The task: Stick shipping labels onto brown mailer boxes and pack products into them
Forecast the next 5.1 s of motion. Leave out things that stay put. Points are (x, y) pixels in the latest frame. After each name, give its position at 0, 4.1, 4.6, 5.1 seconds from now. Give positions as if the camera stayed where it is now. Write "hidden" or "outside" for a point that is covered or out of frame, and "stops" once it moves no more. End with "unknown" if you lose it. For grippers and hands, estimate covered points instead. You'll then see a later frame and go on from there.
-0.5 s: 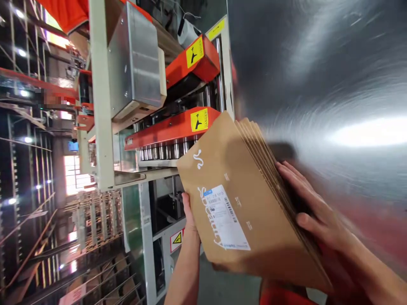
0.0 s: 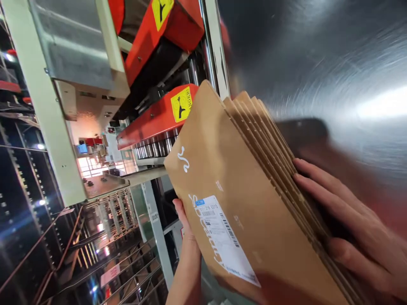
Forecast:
stack of flat brown mailer boxes: (254, 212) (265, 184) (265, 184) (236, 205)

